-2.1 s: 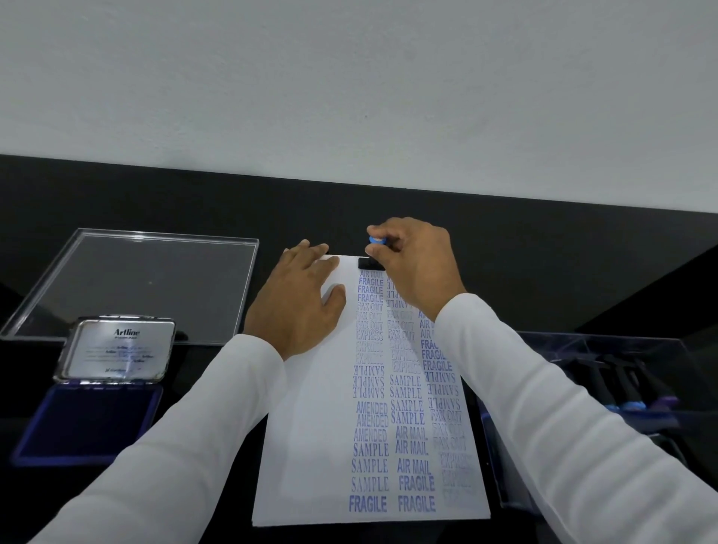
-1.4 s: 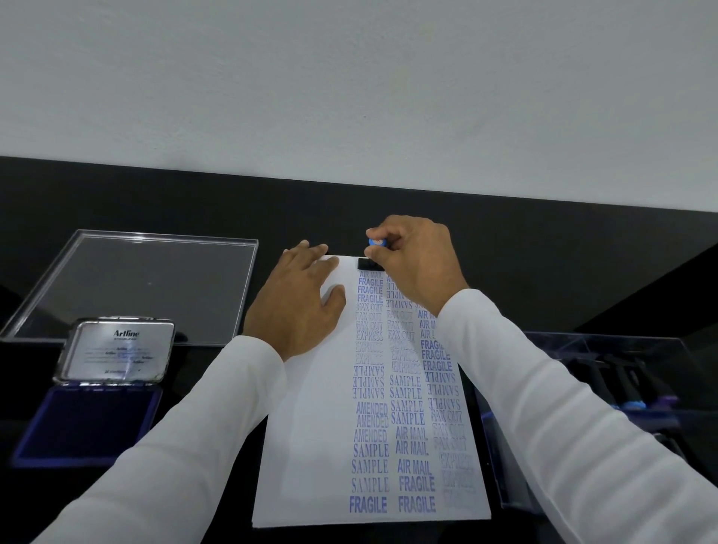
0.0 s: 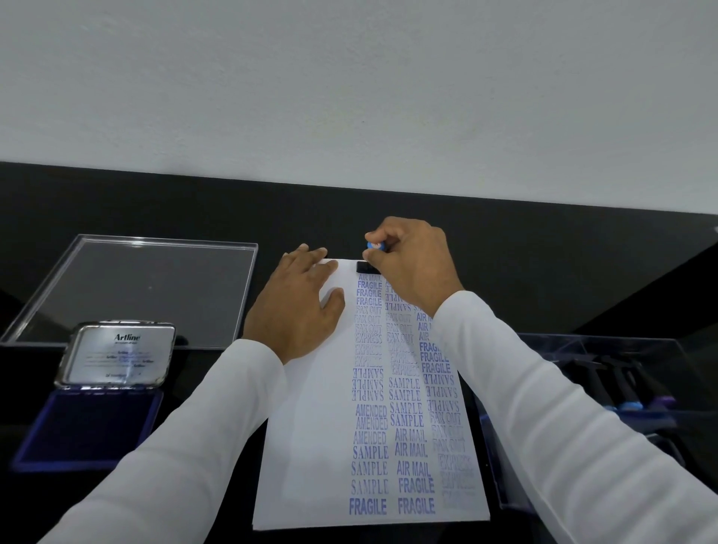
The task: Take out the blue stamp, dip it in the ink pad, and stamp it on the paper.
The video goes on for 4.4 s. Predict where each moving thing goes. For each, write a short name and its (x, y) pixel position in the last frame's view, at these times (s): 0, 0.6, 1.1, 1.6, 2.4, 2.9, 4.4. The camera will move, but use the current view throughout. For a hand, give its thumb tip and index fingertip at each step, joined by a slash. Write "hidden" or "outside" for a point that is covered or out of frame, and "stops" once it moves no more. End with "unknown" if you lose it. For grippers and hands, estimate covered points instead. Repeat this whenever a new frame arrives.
black rubber stamp with blue cap: (371, 259) (372, 257) (371, 257) (372, 257) (373, 258) (411, 255) (415, 258)
right hand: (368, 247)/(369, 241) (369, 243)/(370, 237) (369, 245)/(369, 237) (369, 246)/(369, 236) (369, 245)/(369, 234) (425, 231)/(423, 228) (431, 232)/(427, 233)

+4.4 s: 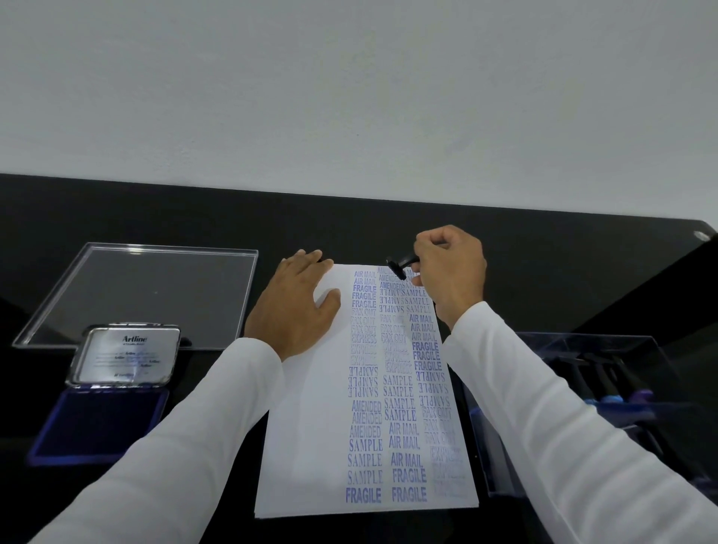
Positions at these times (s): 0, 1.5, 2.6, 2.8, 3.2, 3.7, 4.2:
black rubber stamp with blue cap: (407, 262) (58, 423) (62, 422) (64, 421) (61, 423) (61, 429) (64, 433)
left hand: (338, 288)/(327, 256) (5, 489)/(11, 413) (24, 477)/(27, 418) stops
right hand: (422, 237)/(418, 238) (38, 415)/(30, 390) (46, 413)/(49, 381) (51, 416)/(51, 385) (49, 416)/(49, 388) (53, 423)/(49, 399) (61, 430)/(53, 419)

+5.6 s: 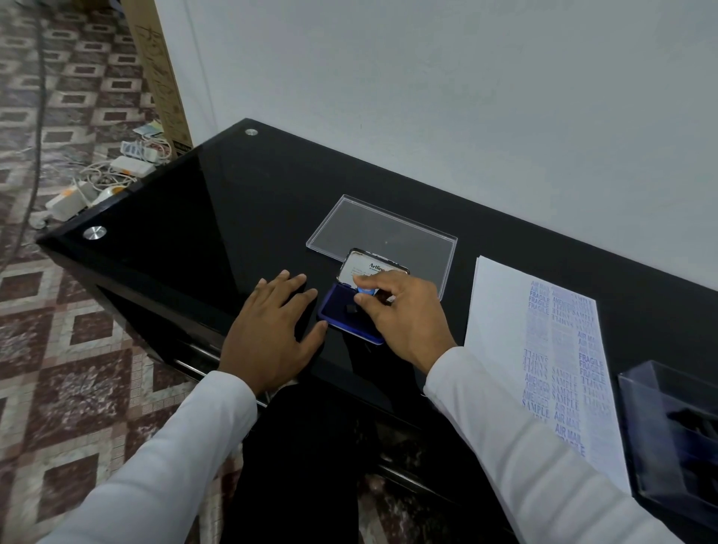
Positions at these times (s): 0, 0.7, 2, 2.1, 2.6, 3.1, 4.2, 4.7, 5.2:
black rubber stamp with blue cap: (360, 299) (360, 300) (514, 294) (524, 294) (553, 269) (539, 261) (533, 264) stops
left hand: (325, 321)/(313, 289) (324, 321)/(313, 290) (464, 308)/(451, 274) (472, 305)/(463, 270) (503, 281)/(498, 254) (498, 280)/(493, 257) stops
right hand: (360, 292)/(359, 274) (361, 292)/(359, 274) (516, 281)/(516, 268) (528, 281)/(527, 269) (557, 257)/(557, 247) (540, 246)/(541, 237) (533, 252)/(534, 243) stops

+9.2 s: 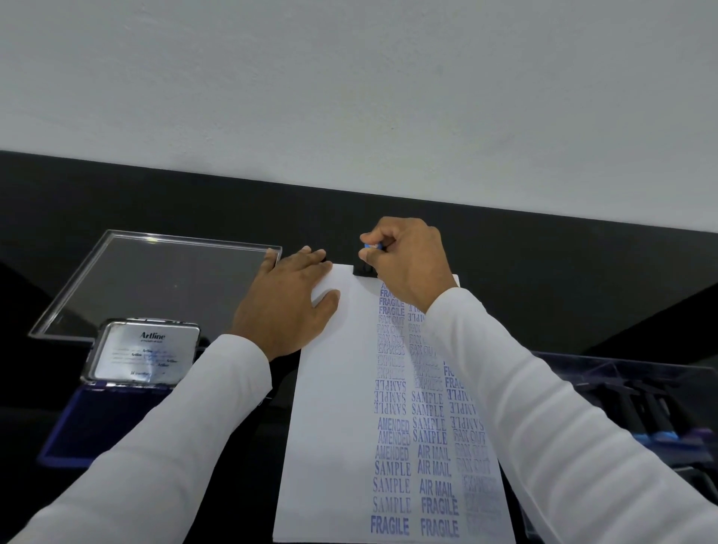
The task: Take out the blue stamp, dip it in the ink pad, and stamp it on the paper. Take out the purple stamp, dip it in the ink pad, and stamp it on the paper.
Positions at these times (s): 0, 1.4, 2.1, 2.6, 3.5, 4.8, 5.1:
black rubber stamp with blue cap: (369, 261) (412, 267) (408, 287) (499, 344) (565, 407) (565, 419) (565, 419)
left hand: (336, 287)/(329, 254) (335, 288)/(328, 256) (337, 286)/(327, 253) (435, 348)/(417, 300) (495, 429)/(480, 382) stops
right hand: (365, 245)/(366, 242) (428, 247)/(427, 234) (425, 261)/(420, 259) (529, 322)/(521, 315) (578, 404)/(577, 415) (627, 503)/(614, 469) (608, 495)/(605, 467)

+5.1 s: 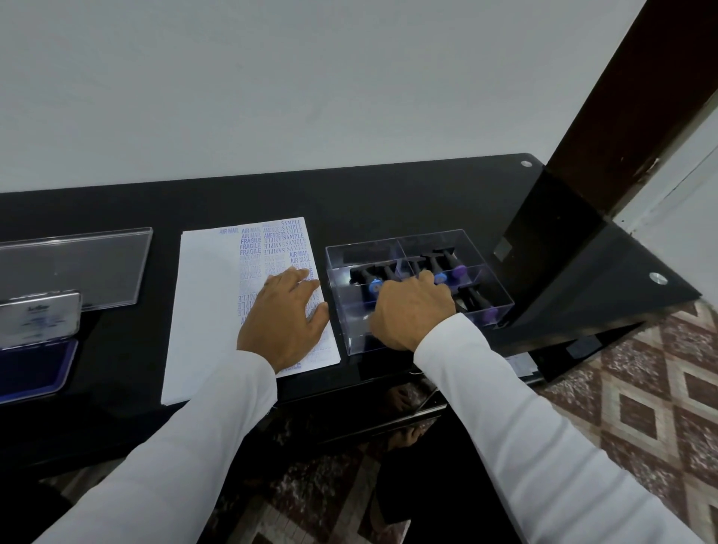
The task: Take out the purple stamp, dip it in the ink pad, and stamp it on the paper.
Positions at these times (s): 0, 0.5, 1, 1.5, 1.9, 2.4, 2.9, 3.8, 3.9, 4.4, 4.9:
black rubber stamp with purple cap: hidden hidden hidden (347, 275) (201, 299) (13, 351) outside outside stops
left hand: (324, 301)/(314, 281) (326, 300)/(315, 280) (325, 301)/(314, 282) (306, 297)/(294, 270) (177, 325)/(160, 293) outside outside outside stops
right hand: (383, 308)/(390, 299) (388, 302)/(387, 280) (383, 294)/(382, 284) (337, 269)/(340, 252) (194, 282)/(200, 266) (5, 351)/outside outside outside outside outside outside

